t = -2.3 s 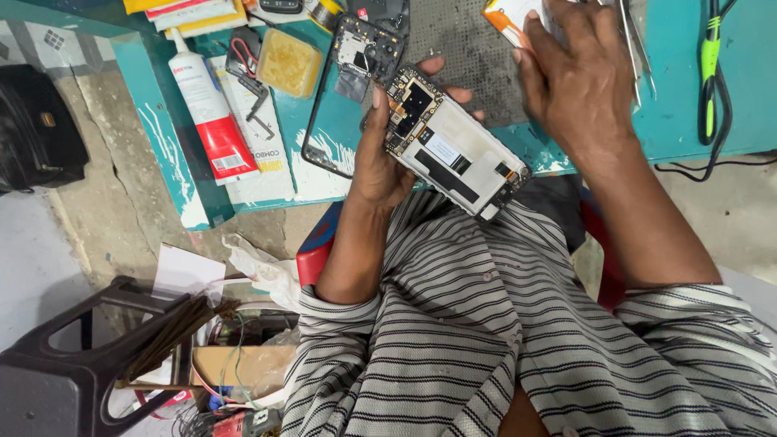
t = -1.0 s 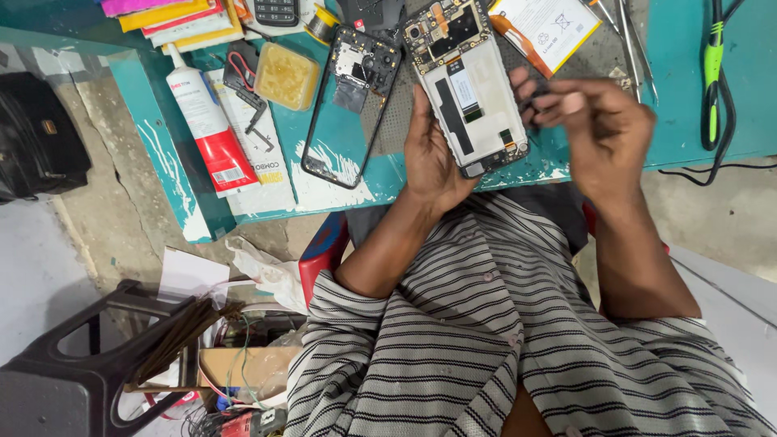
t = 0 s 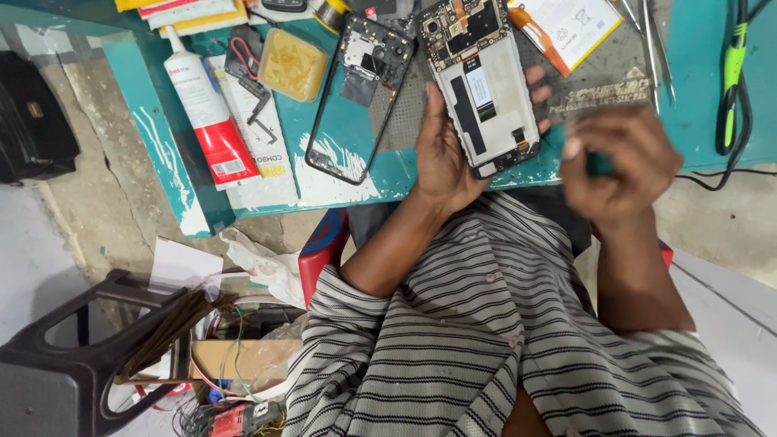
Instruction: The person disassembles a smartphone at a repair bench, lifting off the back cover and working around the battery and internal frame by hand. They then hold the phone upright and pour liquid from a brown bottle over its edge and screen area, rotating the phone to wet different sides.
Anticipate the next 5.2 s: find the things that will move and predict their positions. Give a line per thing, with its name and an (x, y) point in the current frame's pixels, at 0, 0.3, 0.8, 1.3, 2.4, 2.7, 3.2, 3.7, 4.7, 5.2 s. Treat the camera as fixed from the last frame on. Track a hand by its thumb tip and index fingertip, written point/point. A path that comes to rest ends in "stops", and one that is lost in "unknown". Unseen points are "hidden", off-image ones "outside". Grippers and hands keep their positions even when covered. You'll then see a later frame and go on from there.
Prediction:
opened smartphone body with black screen: (478, 85) (476, 86) (481, 84) (482, 81) (479, 77) (478, 77) (478, 77) (478, 78) (476, 77) (428, 67)
left hand: (426, 82)/(509, 63) (425, 84)/(504, 63) (428, 79)/(508, 59) (430, 77)/(513, 57) (429, 75)/(509, 53) (426, 76)/(509, 54) (424, 76)/(504, 54) (426, 78)/(505, 56) (419, 73)/(500, 52) (353, 49)/(441, 16)
right hand: (572, 129)/(575, 129) (532, 154)/(534, 143) (530, 158)/(526, 142) (555, 157)/(529, 134) (544, 153)/(534, 136) (547, 151)/(525, 133) (528, 159)/(525, 136) (540, 147)/(525, 130) (558, 114)/(554, 107) (636, 100)/(556, 68)

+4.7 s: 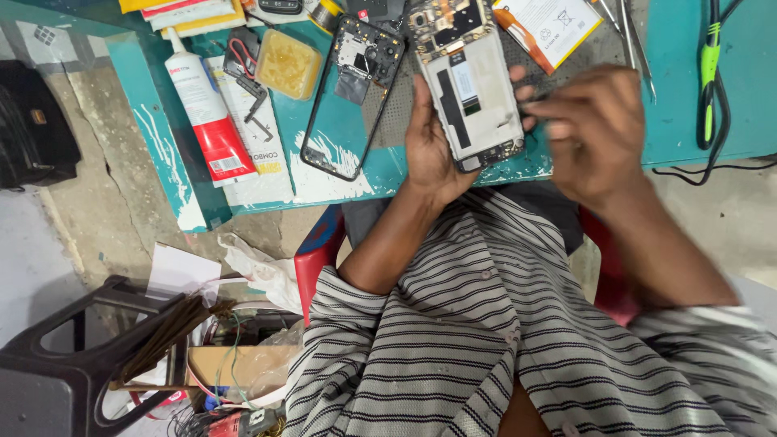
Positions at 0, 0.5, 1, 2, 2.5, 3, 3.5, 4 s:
opened smartphone body with black screen: (467, 80) (420, 70) (399, 67) (442, 93) (457, 92) (467, 94) (473, 92) (476, 93)
left hand: (412, 77)/(490, 56) (347, 53)/(431, 21) (343, 72)/(415, 34) (390, 96)/(464, 72) (405, 95)/(484, 78) (421, 100)/(484, 89) (429, 100)/(483, 90) (437, 104)/(488, 99)
right hand: (546, 114)/(542, 108) (620, 100)/(544, 71) (562, 121)/(571, 118) (674, 62)/(672, 69) (636, 63)/(657, 81) (510, 83)/(509, 76) (489, 80)/(487, 68) (485, 83)/(493, 71)

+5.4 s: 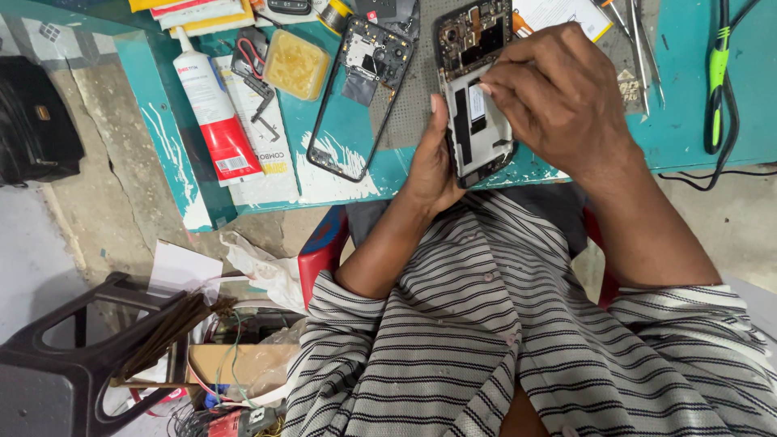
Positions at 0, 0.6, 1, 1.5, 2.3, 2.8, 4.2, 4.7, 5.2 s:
opened smartphone body with black screen: (476, 92) (464, 90) (492, 103) (517, 104) (519, 102) (512, 101) (477, 111) (469, 111) (468, 98)
left hand: (430, 98)/(487, 95) (418, 89)/(496, 78) (464, 124)/(494, 83) (500, 174)/(510, 85) (504, 177)/(516, 86) (496, 167)/(508, 74) (501, 160)/(470, 75) (466, 152)/(478, 101) (477, 153)/(477, 98)
right hand: (487, 87)/(501, 79) (508, 119)/(530, 100) (510, 138)/(521, 86) (517, 146)/(518, 77) (518, 145)/(526, 75) (519, 142)/(528, 60) (493, 189)/(514, 155) unknown

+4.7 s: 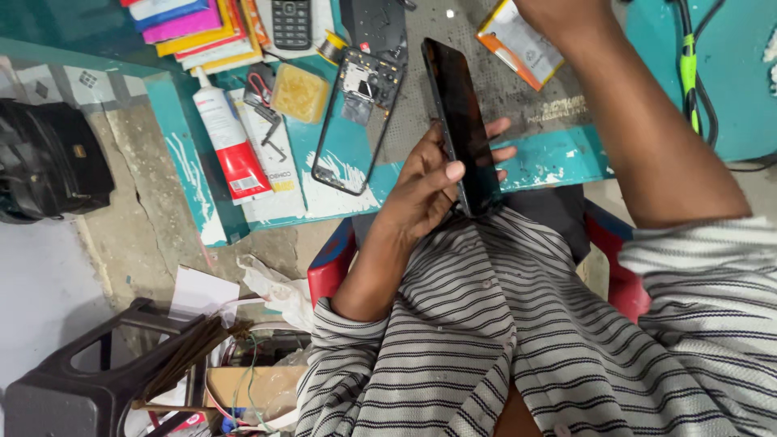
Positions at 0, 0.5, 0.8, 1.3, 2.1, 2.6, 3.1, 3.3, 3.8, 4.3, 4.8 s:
opened smartphone body with black screen: (463, 127) (463, 115) (484, 109) (491, 106) (487, 96) (489, 96) (489, 97) (488, 98) (486, 101) (487, 98) (491, 97)
brown bottle with yellow and white label: hidden outside (640, 53) (640, 89) (571, 128) (579, 121) (588, 115) (596, 124) (576, 112) (581, 138) (586, 141)
left hand: (462, 165)/(472, 117) (475, 167)/(472, 116) (489, 161)/(491, 105) (492, 148)/(502, 107) (469, 133)/(497, 116) (473, 138)/(498, 119) (473, 138)/(498, 120) (473, 138)/(499, 122) (472, 141)/(498, 125) (469, 137)/(499, 119) (477, 134)/(505, 117)

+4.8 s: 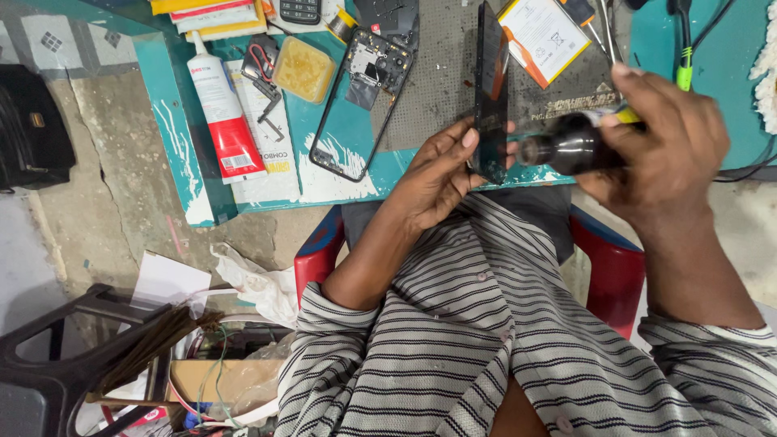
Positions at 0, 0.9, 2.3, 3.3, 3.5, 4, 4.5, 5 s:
brown bottle with yellow and white label: (583, 143) (561, 138) (579, 129) (579, 119) (582, 116) (593, 110) (588, 109) (578, 102)
left hand: (475, 131)/(501, 116) (476, 172)/(487, 101) (466, 127)/(493, 103) (472, 118)/(496, 100) stops
right hand: (573, 137)/(607, 121) (532, 169)/(568, 93) (545, 148)/(597, 105) (578, 122)/(574, 126) (572, 126)/(572, 127) (574, 136)/(568, 128) (571, 132)/(565, 125) (576, 106)/(572, 110)

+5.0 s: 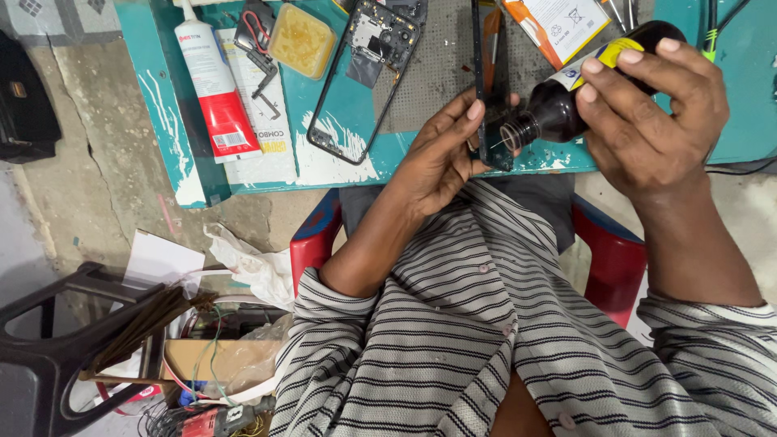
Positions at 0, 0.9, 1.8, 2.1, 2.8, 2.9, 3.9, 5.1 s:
opened smartphone body with black screen: (493, 80) (490, 82) (486, 82) (478, 86) (471, 108) (466, 111) (474, 111) (477, 109)
brown bottle with yellow and white label: (591, 85) (576, 82) (559, 61) (551, 67) (537, 84) (528, 88) (534, 78) (547, 53)
left hand: (477, 104)/(501, 86) (474, 107)/(496, 90) (467, 109)/(492, 93) (446, 109)/(485, 103) (431, 144)/(482, 122) (419, 155)/(476, 128) (431, 155)/(484, 120) (440, 152)/(490, 117)
right hand: (588, 90)/(584, 94) (571, 91)/(569, 85) (558, 62)/(556, 57) (549, 65)/(546, 60) (536, 89)/(532, 77) (526, 95)/(520, 82) (526, 94)/(513, 82) (533, 68)/(527, 54)

